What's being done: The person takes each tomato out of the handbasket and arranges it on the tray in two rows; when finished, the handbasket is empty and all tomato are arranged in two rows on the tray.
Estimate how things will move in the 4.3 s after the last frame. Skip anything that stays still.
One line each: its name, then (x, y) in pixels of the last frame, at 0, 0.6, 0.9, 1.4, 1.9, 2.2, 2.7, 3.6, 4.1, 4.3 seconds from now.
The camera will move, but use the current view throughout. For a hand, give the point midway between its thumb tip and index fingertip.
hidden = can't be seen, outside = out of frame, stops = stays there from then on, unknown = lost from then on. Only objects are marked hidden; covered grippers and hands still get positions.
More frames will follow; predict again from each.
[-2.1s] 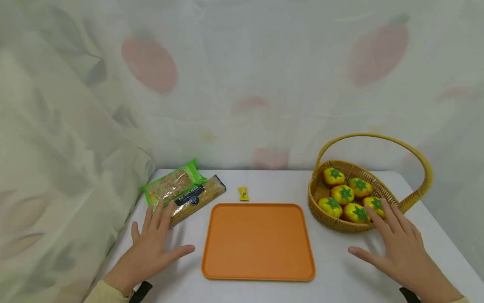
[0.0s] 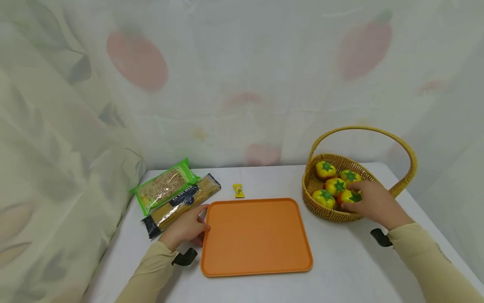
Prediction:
yellow-red tomato with green top: (350, 199) (333, 186) (301, 186) (257, 200) (231, 207) (228, 210) stops
right hand: (339, 198) (321, 185) (289, 186) (244, 200) (218, 208) (216, 211) (215, 213) (214, 214) (214, 212) (217, 210)

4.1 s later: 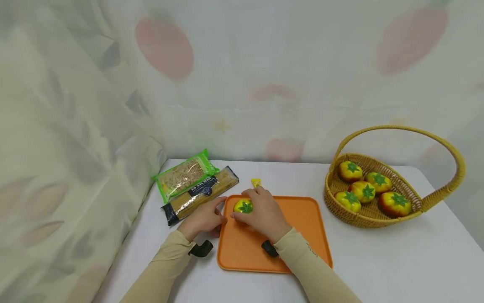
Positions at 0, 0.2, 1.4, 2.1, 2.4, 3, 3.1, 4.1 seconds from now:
yellow-red tomato with green top: (395, 204) (395, 204) (396, 200) (391, 201) (390, 201) (393, 195) (391, 194) (314, 199)
right hand: (232, 206) (234, 204) (381, 195) (384, 197) (385, 197) (388, 195) (384, 193) (302, 197)

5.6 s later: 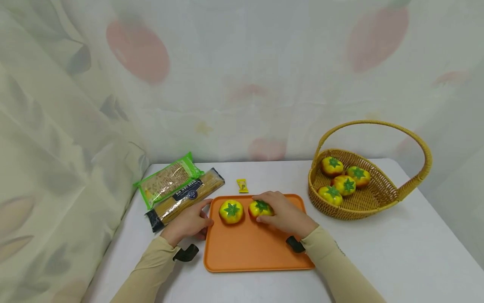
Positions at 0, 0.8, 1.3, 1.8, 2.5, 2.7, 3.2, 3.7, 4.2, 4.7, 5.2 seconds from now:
yellow-red tomato with green top: (330, 195) (330, 195) (330, 195) (330, 195) (330, 195) (331, 193) (337, 184) (327, 182) (300, 193) (291, 204) (289, 208)
right hand: (250, 210) (249, 210) (272, 197) (325, 189) (323, 194) (324, 192) (329, 184) (319, 183) (293, 193) (283, 204) (282, 208)

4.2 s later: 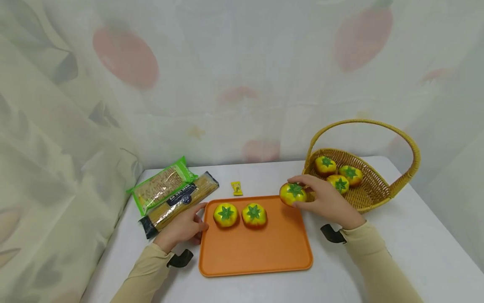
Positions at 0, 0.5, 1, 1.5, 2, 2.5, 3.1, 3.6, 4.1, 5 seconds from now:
yellow-red tomato with green top: (293, 194) (285, 205) (284, 209) (284, 209) (283, 209) (283, 210) stops
right hand: (286, 194) (277, 205) (276, 209) (276, 208) (276, 209) (276, 210) (275, 210) (290, 195) (328, 182) (329, 186)

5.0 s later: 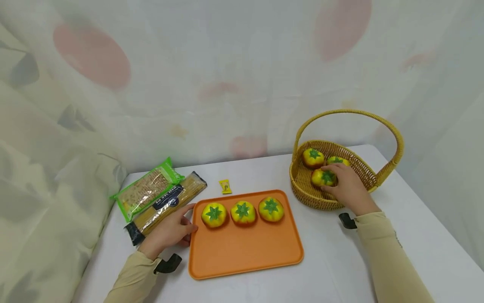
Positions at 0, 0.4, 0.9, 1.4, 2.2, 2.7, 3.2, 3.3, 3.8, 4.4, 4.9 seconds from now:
yellow-red tomato with green top: (324, 178) (323, 178) (319, 178) (311, 176) (249, 217) (219, 238) (213, 245) stops
right hand: (317, 179) (317, 180) (314, 180) (307, 177) (242, 220) (208, 242) (202, 250) stops

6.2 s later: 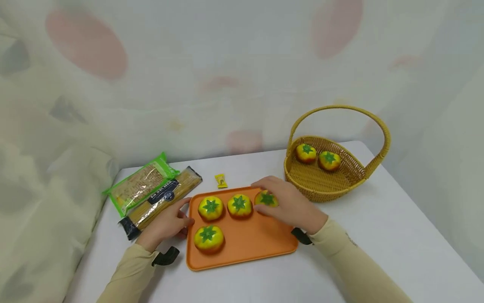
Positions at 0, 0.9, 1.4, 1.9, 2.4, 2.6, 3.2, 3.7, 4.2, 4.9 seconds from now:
yellow-red tomato with green top: (329, 160) (330, 160) (329, 160) (328, 162) (323, 169) (315, 171) (268, 199) (248, 221) (244, 230) (244, 232)
right hand: (248, 199) (323, 160) (323, 160) (323, 162) (317, 169) (309, 173) (262, 202) (240, 227) (235, 236) (235, 238)

